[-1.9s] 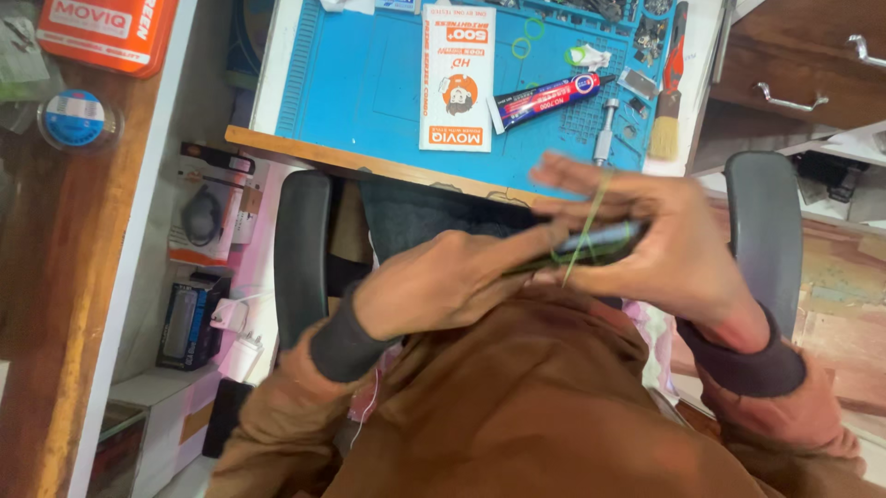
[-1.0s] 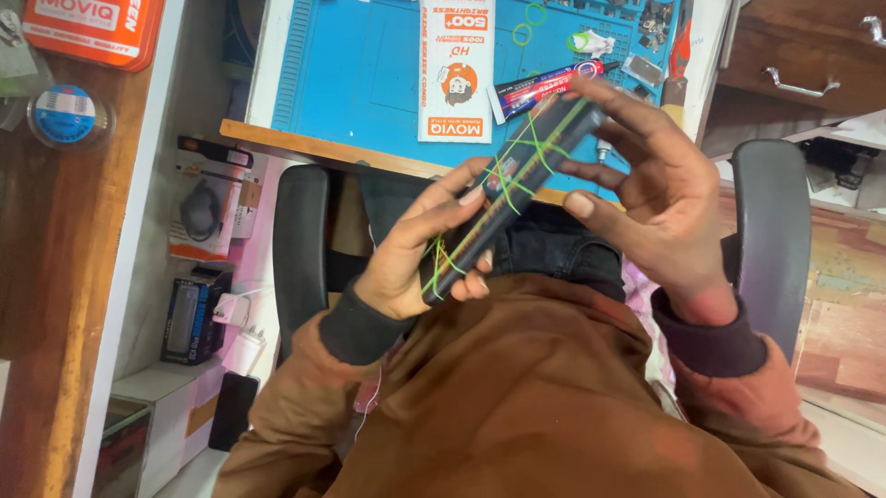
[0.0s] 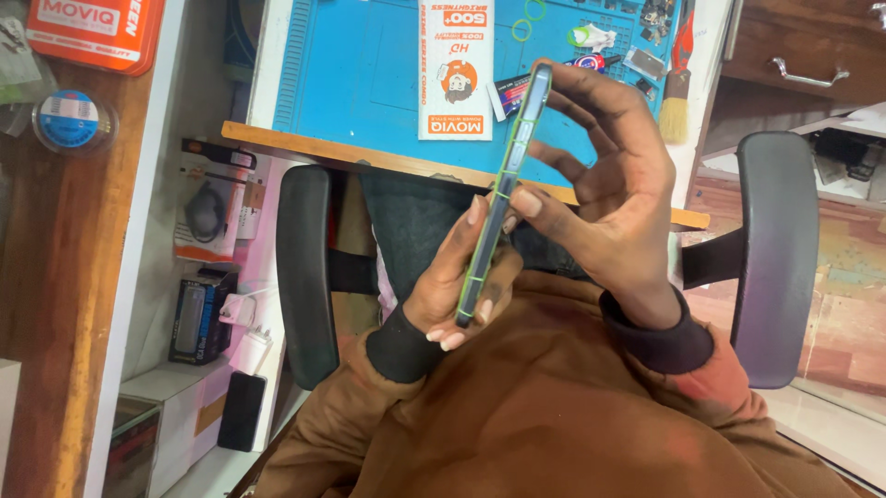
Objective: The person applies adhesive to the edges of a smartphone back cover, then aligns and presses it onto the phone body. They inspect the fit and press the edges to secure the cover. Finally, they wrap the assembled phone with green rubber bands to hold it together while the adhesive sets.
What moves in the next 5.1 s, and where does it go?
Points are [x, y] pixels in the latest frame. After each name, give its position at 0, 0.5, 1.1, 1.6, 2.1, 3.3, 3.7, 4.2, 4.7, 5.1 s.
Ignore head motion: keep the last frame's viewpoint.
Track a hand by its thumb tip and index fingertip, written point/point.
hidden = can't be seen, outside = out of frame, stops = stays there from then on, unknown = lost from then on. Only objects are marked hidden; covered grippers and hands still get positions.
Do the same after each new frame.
dark blue smartphone: [504, 194] [518, 207] [531, 212] [539, 218] [536, 214] [393, 172] [418, 165] [451, 163] [394, 129] [432, 129]
red and blue adhesive tube: [534, 87] [534, 87] [534, 87] [534, 87] [534, 87] [548, 146] [598, 127] stops
green rubber band: hidden hidden hidden hidden hidden [519, 114] [520, 111] [529, 145] [512, 212] [544, 180]
left hand: [464, 193]/[534, 203] [483, 208]/[536, 181] [499, 211]/[546, 191] [503, 216]/[552, 203] [503, 211]/[546, 198] [405, 186]/[384, 143] [435, 188]/[403, 155] [494, 188]/[491, 173] [460, 168]/[445, 168] [453, 153]/[433, 130]
right hand: [520, 196]/[567, 84] [522, 236]/[562, 99] [548, 217]/[584, 90] [552, 228]/[600, 92] [550, 222]/[591, 92] [554, 100]/[564, 107] [528, 111]/[528, 103] [531, 149]/[533, 142] [633, 263]/[592, 241] [530, 209]/[562, 105]

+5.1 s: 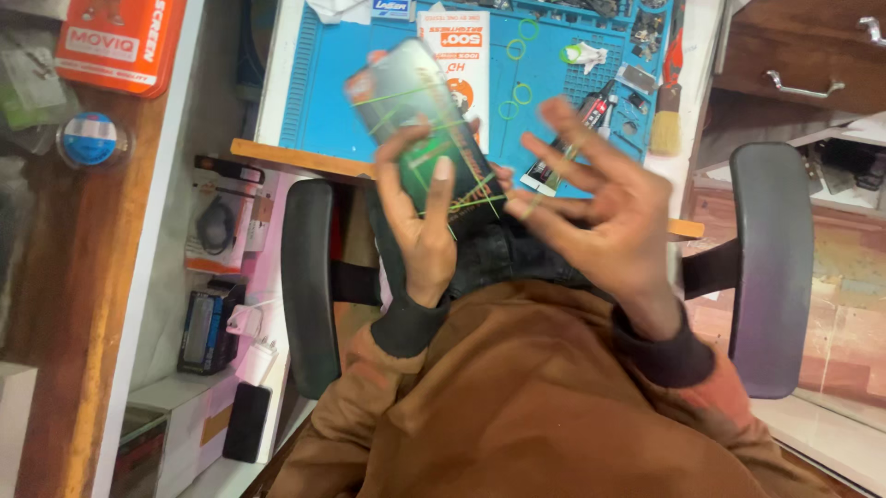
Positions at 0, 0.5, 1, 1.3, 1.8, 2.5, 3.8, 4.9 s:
dark blue smartphone: [426, 141] [473, 154] [525, 228] [539, 244] [501, 201] [527, 246] [525, 219] [543, 107]
green rubber band: [533, 187] [532, 186] [560, 212] [542, 234] [660, 220] [539, 234] hidden hidden
left hand: [447, 164]/[427, 142] [462, 212]/[340, 155] [486, 226]/[588, 203] [491, 249]/[550, 218] [479, 189]/[494, 171] [502, 270]/[525, 227] [503, 249]/[564, 271] [517, 174]/[431, 54]
right hand: [520, 215]/[548, 116] [510, 204]/[514, 153] [559, 255]/[547, 209] [549, 284]/[531, 196] [859, 270]/[846, 178] [538, 275]/[510, 194] [559, 190]/[576, 113] [603, 80]/[611, 44]

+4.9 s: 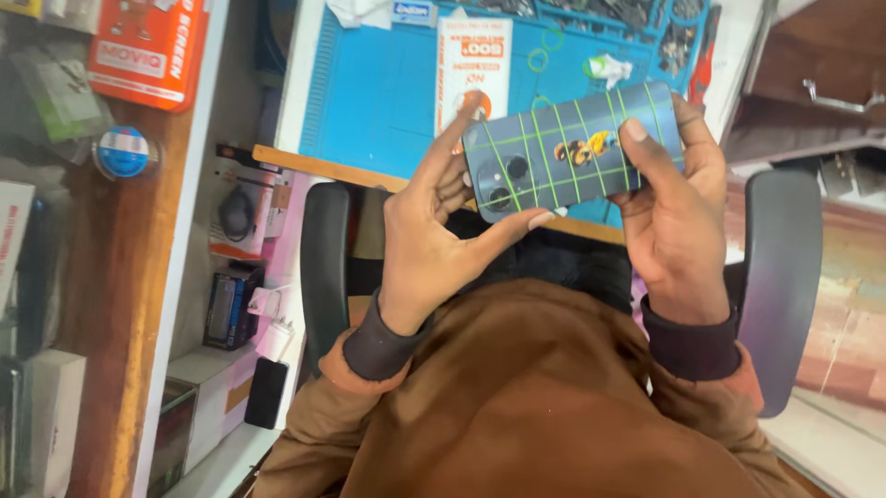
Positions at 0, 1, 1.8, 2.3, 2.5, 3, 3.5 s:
dark blue smartphone: [573, 152] [572, 76] [532, 12] [494, 11] outside outside [462, 48]
left hand: [541, 218]/[470, 93] [517, 142]/outside outside outside outside outside [492, 20]/outside
right hand: [636, 130]/[648, 91] [633, 63]/[641, 22] [616, 21]/[560, 28] [547, 15]/[465, 57] outside/[448, 18] outside outside/[470, 36]

